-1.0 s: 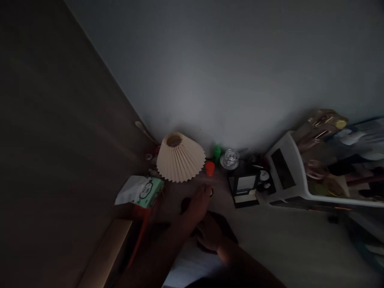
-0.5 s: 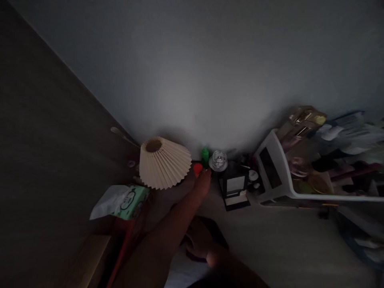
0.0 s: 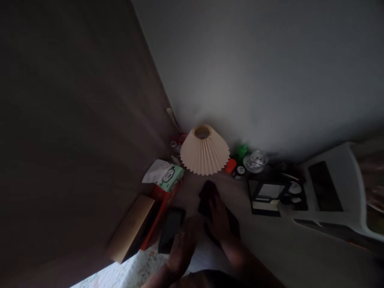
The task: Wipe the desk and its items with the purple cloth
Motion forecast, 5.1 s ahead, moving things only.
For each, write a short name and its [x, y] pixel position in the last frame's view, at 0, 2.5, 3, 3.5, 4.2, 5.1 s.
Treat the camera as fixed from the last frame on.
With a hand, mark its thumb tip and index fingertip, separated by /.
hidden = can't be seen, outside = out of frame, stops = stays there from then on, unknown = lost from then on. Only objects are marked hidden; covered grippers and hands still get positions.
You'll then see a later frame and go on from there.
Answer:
purple cloth: [216, 208] outside [260, 265] [235, 214] [196, 250] [138, 287]
black smartphone: [171, 230] hidden [195, 185] stops
right hand: [210, 216]/[208, 199] outside [263, 287]/[264, 263] [228, 207]/[227, 195] [202, 246]/[192, 232] outside/[126, 277]

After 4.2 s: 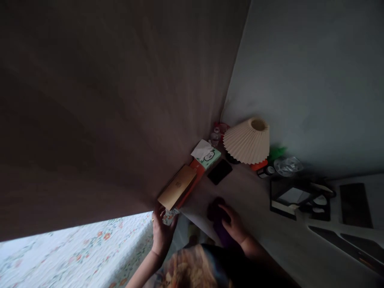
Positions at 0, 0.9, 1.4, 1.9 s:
purple cloth: [221, 220] [189, 227] [225, 211] [216, 197]
right hand: [225, 218]/[219, 205] [196, 231]/[180, 217] [218, 225]/[214, 207] [209, 200]/[205, 184]

